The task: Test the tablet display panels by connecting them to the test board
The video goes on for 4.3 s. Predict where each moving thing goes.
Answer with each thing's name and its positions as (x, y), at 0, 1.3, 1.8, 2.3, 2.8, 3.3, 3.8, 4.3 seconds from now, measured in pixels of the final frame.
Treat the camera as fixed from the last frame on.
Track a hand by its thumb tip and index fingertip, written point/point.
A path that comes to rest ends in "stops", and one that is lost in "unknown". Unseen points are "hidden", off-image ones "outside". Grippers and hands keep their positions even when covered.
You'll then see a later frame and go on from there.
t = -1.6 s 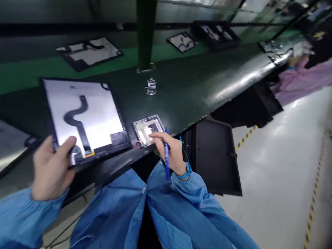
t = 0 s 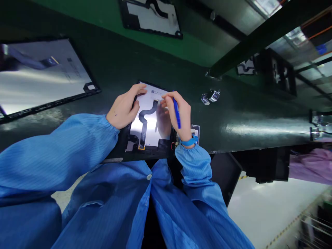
blue pen: (177, 113) (198, 147) (197, 142) (196, 142) (190, 139) (180, 142) (223, 134) (209, 136)
tablet display panel with flex cable: (150, 119) (152, 116) (152, 116) (152, 116) (152, 116) (154, 124) (204, 128) (158, 127)
left hand: (137, 104)/(147, 87) (180, 137)/(180, 138) (173, 135)/(171, 136) (173, 136)/(171, 136) (174, 136)/(172, 137) (132, 126)/(130, 118) (217, 127)/(216, 134) (144, 93)/(155, 98)
right hand: (165, 99)/(163, 100) (184, 137)/(190, 139) (189, 130)/(191, 134) (188, 130)/(190, 134) (179, 132)/(184, 130) (165, 151)/(175, 119) (220, 129)/(217, 111) (202, 122)/(211, 102)

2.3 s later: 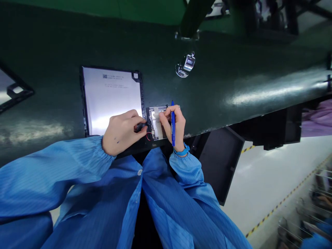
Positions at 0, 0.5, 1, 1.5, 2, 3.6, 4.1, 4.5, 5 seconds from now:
blue pen: (173, 124) (165, 122) (153, 129) (197, 107) (171, 114) (294, 38) (253, 32) (282, 12) (243, 97)
tablet display panel with flex cable: (113, 105) (113, 105) (118, 115) (168, 105) (121, 117) hidden hidden (101, 103) (105, 95)
tablet display panel with flex cable: (304, 10) (304, 10) (304, 10) (304, 10) (304, 10) (304, 10) (304, 10) outside (271, 73)
tablet display panel with flex cable: (285, 3) (285, 3) (285, 3) (285, 3) (285, 3) (285, 3) (285, 3) outside (238, 44)
black two-slot foam tray: (272, 17) (272, 17) (272, 17) (272, 17) (272, 17) (272, 17) outside outside (254, 64)
left hand: (144, 124)/(144, 124) (146, 123)/(146, 124) (61, 124)/(75, 115) unknown
right hand: (159, 113)/(165, 117) (149, 117)/(156, 114) (141, 142)/(136, 102) (187, 101)/(187, 79) (151, 96)/(164, 64) (308, 12)/(290, 28) (248, 28)/(248, 24) (265, 6)/(268, 5) (231, 89)/(238, 88)

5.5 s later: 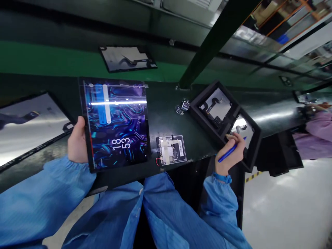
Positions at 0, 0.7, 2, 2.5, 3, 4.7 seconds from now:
blue pen: (231, 150) (154, 165) (189, 161) (162, 128) (163, 108) (187, 104)
tablet display panel with flex cable: (117, 124) (126, 129) (129, 135) (132, 140) (132, 141) (133, 136)
left hand: (83, 116)/(96, 112) (90, 124)/(110, 119) (90, 129)/(112, 127) (107, 129)/(122, 131) (108, 129)/(119, 129) (105, 127)/(114, 125)
right hand: (227, 140)/(227, 133) (136, 161)/(132, 156) (166, 152)/(166, 152) (131, 123)/(140, 134) (145, 118)/(145, 80) (177, 86)/(173, 86)

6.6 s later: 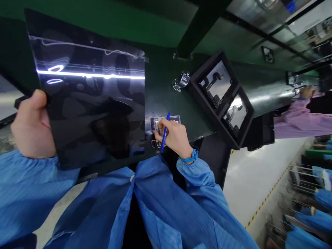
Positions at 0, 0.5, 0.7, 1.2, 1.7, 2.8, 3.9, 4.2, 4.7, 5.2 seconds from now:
blue pen: (165, 132) (167, 129) (187, 121) (192, 111) (202, 88) (234, 146) (227, 150) (228, 151) (236, 162) (156, 152)
tablet display panel with flex cable: (93, 97) (93, 97) (57, 58) (113, 136) (100, 72) outside stops
tablet display panel with flex cable: (236, 114) (236, 114) (236, 114) (236, 114) (236, 114) (236, 114) (238, 123) (256, 94) (126, 123) (126, 118)
black two-slot foam tray: (224, 99) (224, 99) (224, 99) (224, 99) (224, 99) (212, 101) (211, 98) (219, 116) (221, 100) (221, 100)
left hand: (39, 95)/(49, 94) (38, 89)/(53, 90) (81, 113)/(54, 89) (100, 140)/(124, 141) (94, 80)/(121, 67) (224, 55)/(243, 36) (245, 118)/(240, 115) (241, 94)/(244, 78) (107, 130)/(99, 111) (110, 110)/(116, 92)
right hand: (156, 132)/(158, 130) (160, 128)/(161, 126) (176, 113)/(177, 114) (189, 105)/(187, 95) (200, 78)/(201, 65) (236, 144)/(240, 139) (233, 148)/(235, 142) (233, 147)/(236, 143) (242, 144)/(226, 135) (124, 139)/(136, 143)

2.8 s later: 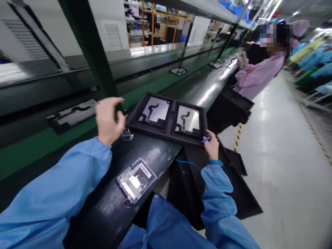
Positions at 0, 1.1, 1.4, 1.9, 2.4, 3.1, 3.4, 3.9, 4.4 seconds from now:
blue pen: (206, 140) (202, 149) (204, 148) (185, 170) (116, 213) (107, 211) (105, 207) (84, 184) (83, 199)
tablet display panel with flex cable: (188, 121) (191, 123) (160, 116) (89, 201) (88, 196) (82, 200) stops
black two-slot foam tray: (169, 118) (164, 119) (180, 126) (166, 119) stops
left hand: (121, 113)/(123, 101) (189, 119)/(186, 119) (144, 126)/(143, 114) (68, 224)/(58, 209) (68, 202)/(72, 180) (55, 206)/(59, 185) (52, 207)/(58, 185) (68, 205)/(72, 187) (75, 224)/(78, 211)
right hand: (205, 138)/(206, 131) (203, 144)/(203, 138) (203, 144)/(204, 137) (175, 153)/(167, 151) (79, 225)/(98, 217) (82, 220)/(96, 219) (83, 212)/(99, 212) (61, 194)/(72, 184) (57, 230)/(80, 211)

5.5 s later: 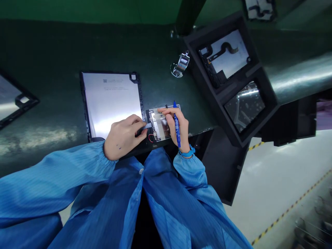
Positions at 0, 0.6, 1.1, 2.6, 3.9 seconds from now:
blue pen: (177, 126) (176, 125) (177, 125) (203, 124) (178, 124)
tablet display panel with flex cable: (113, 109) (113, 109) (113, 109) (169, 114) (83, 87)
left hand: (145, 127)/(146, 126) (145, 126)/(146, 126) (146, 126)/(146, 126) (134, 114)/(151, 116) (31, 83)/(46, 81)
right hand: (167, 114)/(162, 115) (165, 115)/(162, 115) (166, 115)/(162, 115) (185, 116)/(196, 83) (173, 113)/(168, 116)

